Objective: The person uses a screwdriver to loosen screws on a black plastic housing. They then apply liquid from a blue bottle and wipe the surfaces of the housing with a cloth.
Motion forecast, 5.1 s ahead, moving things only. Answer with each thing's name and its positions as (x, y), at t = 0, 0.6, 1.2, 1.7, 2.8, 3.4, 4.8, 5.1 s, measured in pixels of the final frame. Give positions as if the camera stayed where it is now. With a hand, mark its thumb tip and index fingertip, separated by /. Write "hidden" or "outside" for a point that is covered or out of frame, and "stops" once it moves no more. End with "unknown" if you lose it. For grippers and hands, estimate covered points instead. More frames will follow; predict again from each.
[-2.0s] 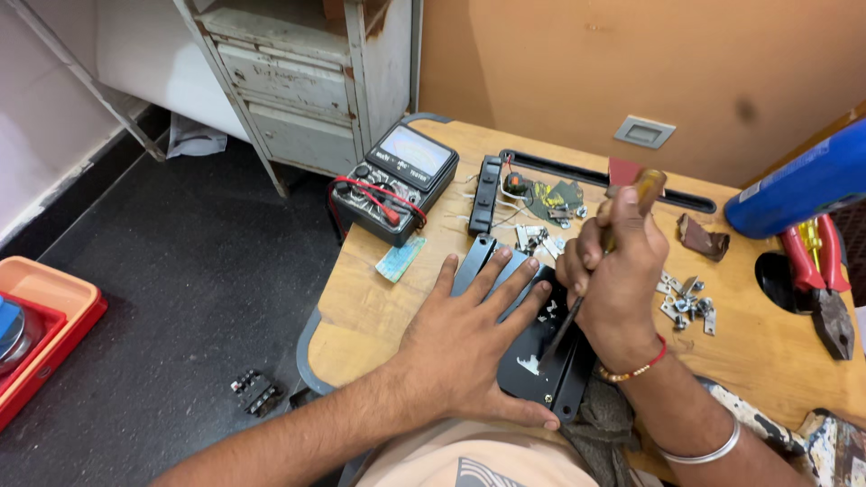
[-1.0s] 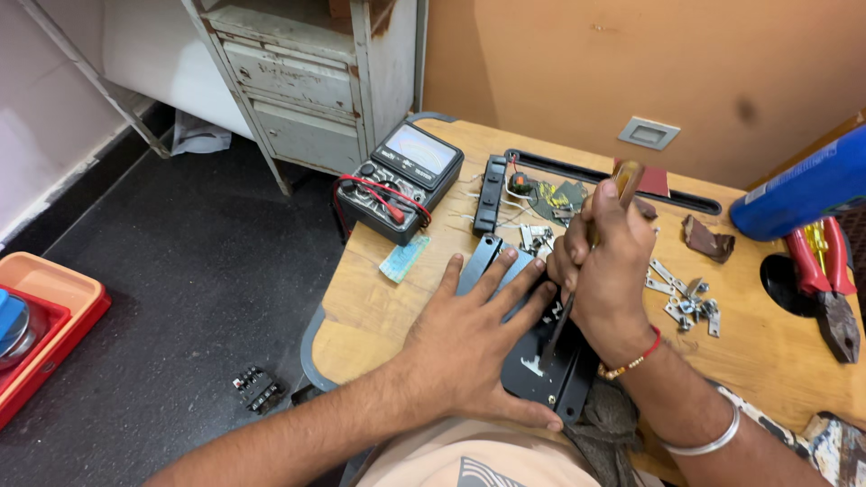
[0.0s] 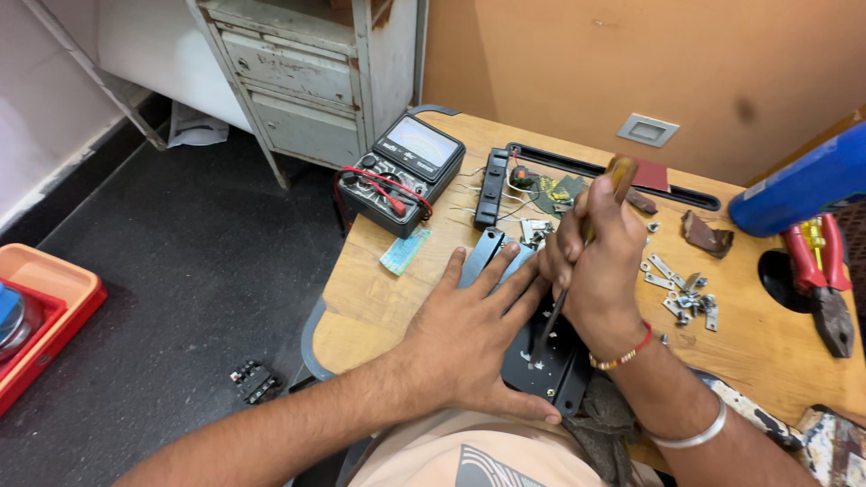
screwdriver with amber handle: (582, 252) (588, 245) (585, 246) (598, 236) (592, 244) (590, 239) (580, 245) (581, 243)
right hand: (613, 181)/(583, 217) (617, 173)/(589, 207) (613, 172)/(586, 208) (631, 158)/(603, 198) (621, 168)/(594, 202) (621, 169)/(591, 200) (605, 176)/(585, 212) (613, 172)/(586, 204)

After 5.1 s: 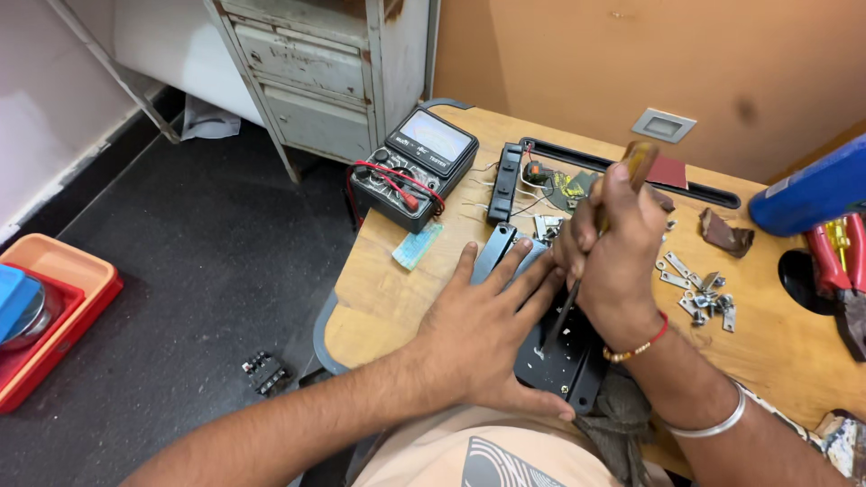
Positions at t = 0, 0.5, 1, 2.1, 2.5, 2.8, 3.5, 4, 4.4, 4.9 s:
screwdriver with amber handle: (595, 243) (592, 251) (597, 242) (598, 236) (580, 248) (588, 240) (567, 256) (575, 254) (614, 247) (773, 351)
left hand: (561, 417)/(547, 268) (564, 422)/(550, 270) (566, 427)/(551, 276) (566, 427)/(544, 265) (564, 425)/(543, 267) (567, 427)/(550, 266) (561, 421)/(538, 269) (565, 427)/(541, 270) (572, 423)/(544, 267) (514, 319)/(474, 271)
right hand: (629, 172)/(601, 204) (623, 176)/(593, 206) (630, 161)/(602, 199) (635, 156)/(603, 191) (609, 167)/(581, 200) (620, 158)/(589, 194) (586, 176)/(567, 207) (596, 173)/(574, 209) (650, 171)/(619, 205) (740, 358)/(753, 344)

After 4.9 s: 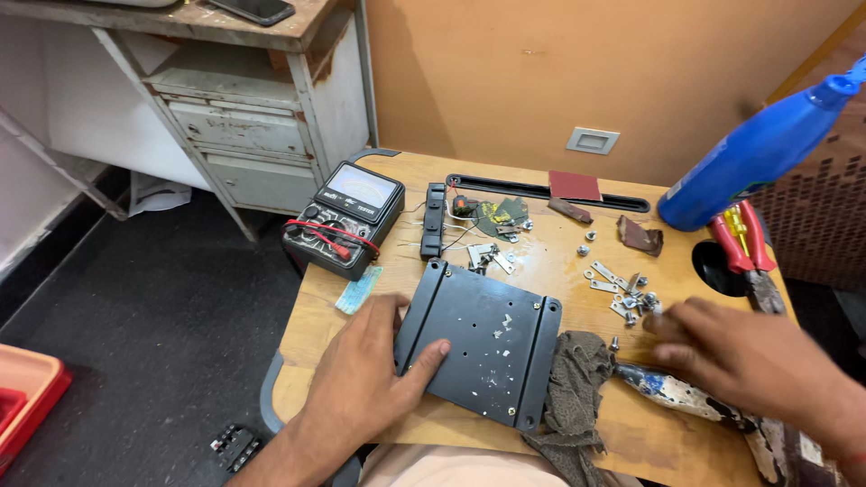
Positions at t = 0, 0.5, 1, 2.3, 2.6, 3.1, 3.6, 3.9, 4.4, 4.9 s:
screwdriver with amber handle: (704, 338) (697, 362) (739, 374) stops
black plastic housing: (479, 344) (483, 337) (484, 343) (503, 359) (498, 328) (488, 288) (499, 297) (514, 311) (509, 300) (515, 305)
grey cloth: (576, 395) (576, 395) (576, 395) (576, 395) (599, 425) (609, 352) (620, 210) (545, 227) (540, 284) (634, 130)
left hand: (443, 348)/(405, 304) (429, 320)/(392, 330) (429, 328)/(402, 334) (443, 337)/(444, 323) (432, 314)/(451, 289) (451, 310)/(429, 247) (469, 333)/(441, 257) (485, 346)/(465, 276) (474, 341)/(454, 265) (469, 348)/(449, 270)
right hand: (671, 351)/(683, 335) (622, 387)/(636, 346) (540, 437)/(572, 301) (591, 396)/(608, 301) (618, 438)/(609, 355) (619, 357)/(623, 330) (612, 204)/(638, 187) (548, 228)/(551, 215) (551, 267)/(557, 257) (655, 76)/(662, 79)

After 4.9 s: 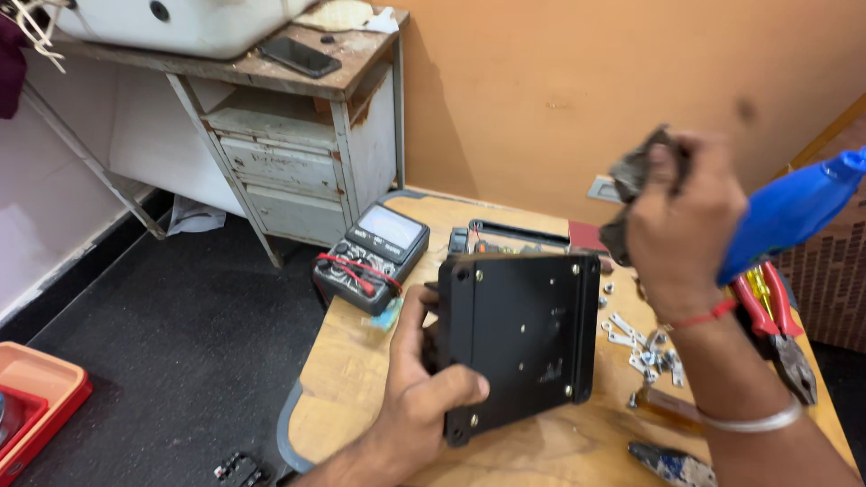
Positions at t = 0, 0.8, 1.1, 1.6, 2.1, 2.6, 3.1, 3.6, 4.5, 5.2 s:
black plastic housing: (520, 342) (500, 326) (499, 331) (508, 341) (515, 319) (526, 304) (542, 327) (479, 299) (518, 321) (554, 335)
grey cloth: (641, 187) (610, 316) (555, 356) (559, 349) (575, 335) (591, 291) (597, 308) (566, 432) (582, 443) (582, 443)
blue plastic bottle: (781, 216) (781, 216) (781, 216) (781, 216) (781, 216) (781, 216) (781, 216) (781, 216) (712, 245) (684, 265)
left hand: (473, 380)/(460, 304) (438, 358)/(438, 281) (441, 362)/(446, 284) (454, 375)/(453, 305) (458, 346)/(466, 283) (473, 320)/(478, 273) (489, 348)/(495, 281) (421, 325)/(420, 257) (457, 341)/(461, 285) (488, 342)/(491, 299)
right hand: (665, 138)/(672, 140) (600, 295)/(643, 254) (514, 353)/(557, 261) (528, 336)/(553, 276) (532, 369)/(559, 262) (555, 306)/(566, 260) (576, 296)/(577, 289) (552, 449)/(559, 362) (676, 278)/(720, 194) (694, 300)/(635, 237)

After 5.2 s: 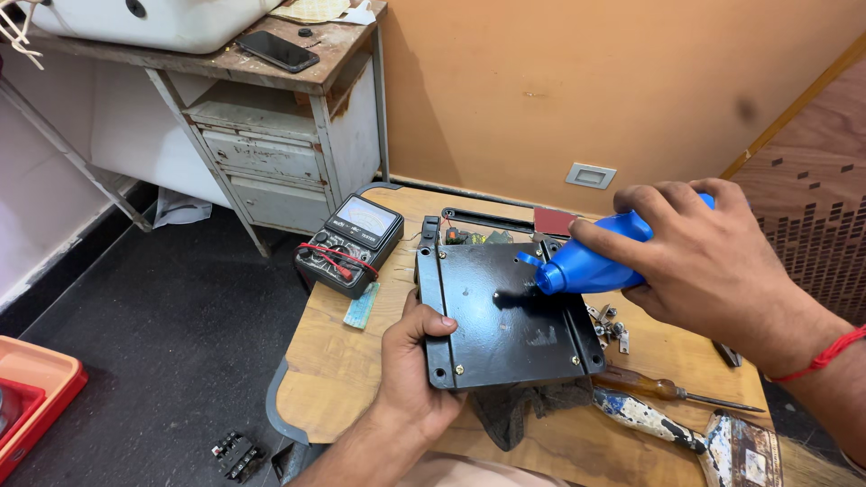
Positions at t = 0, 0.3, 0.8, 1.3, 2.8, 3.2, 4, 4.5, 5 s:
black plastic housing: (506, 314) (507, 315) (484, 312) (486, 315) (482, 315) (483, 322) (517, 346) (503, 330) (513, 340)
grey cloth: (522, 406) (522, 406) (522, 406) (522, 406) (596, 292) (512, 315) (471, 326) (474, 350) (465, 298)
blue plastic bottle: (616, 252) (607, 255) (750, 172) (695, 197) (698, 210) stops
left hand: (447, 321)/(454, 284) (446, 323)/(455, 279) (425, 324)/(433, 287) (426, 326)/(439, 287) (430, 334)/(435, 286) (436, 342)/(441, 289) (448, 319)/(467, 302) (411, 300)/(460, 290) (428, 306)/(465, 299)
right hand: (627, 282)/(575, 228) (624, 291)/(580, 219) (705, 200)/(777, 121) (663, 215)/(725, 169) (617, 328)/(606, 285) (535, 357)/(516, 332) (505, 367)/(478, 342) (505, 401)/(484, 372) (483, 352)/(470, 324)

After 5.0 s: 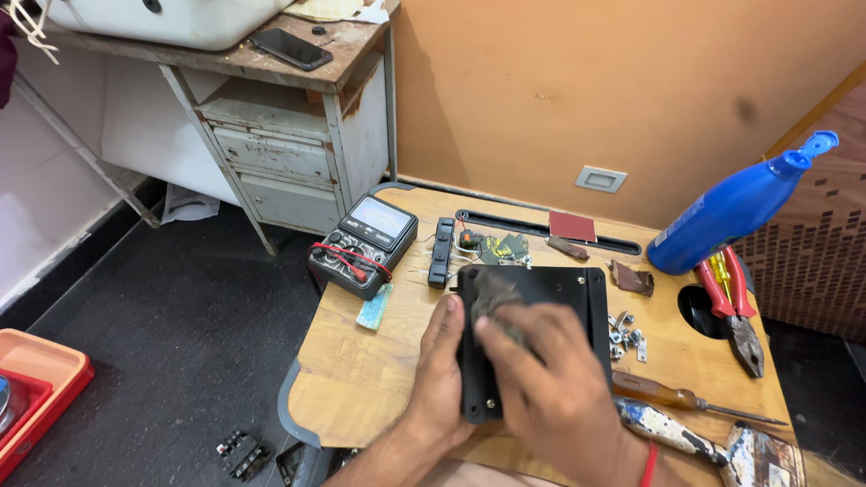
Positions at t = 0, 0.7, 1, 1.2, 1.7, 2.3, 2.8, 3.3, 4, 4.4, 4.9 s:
black plastic housing: (532, 342) (548, 357) (512, 331) (509, 326) (498, 318) (528, 337) (538, 331) (525, 303) (517, 302) (514, 308) (526, 322)
grey cloth: (495, 300) (530, 252) (502, 346) (550, 339) (532, 328) (498, 244) (477, 279) (476, 348) (504, 336) (551, 290) (554, 216)
left hand: (446, 307)/(482, 300) (471, 313)/(508, 307) (428, 289)/(481, 285) (425, 291)/(471, 282) (412, 281)/(464, 271) (451, 295)/(491, 284) (477, 332)/(493, 290) (439, 266)/(483, 270) (426, 267)/(474, 260) (429, 277)/(470, 263) (448, 287)/(485, 278)
right hand: (503, 355)/(491, 326) (542, 286)/(525, 255) (528, 401)/(500, 371) (555, 374)/(540, 346) (550, 392)/(527, 335) (465, 352)/(491, 236) (455, 396)/(469, 285) (464, 443)/(468, 357) (478, 472)/(498, 338) (497, 398)/(537, 283) (500, 302)/(541, 206)

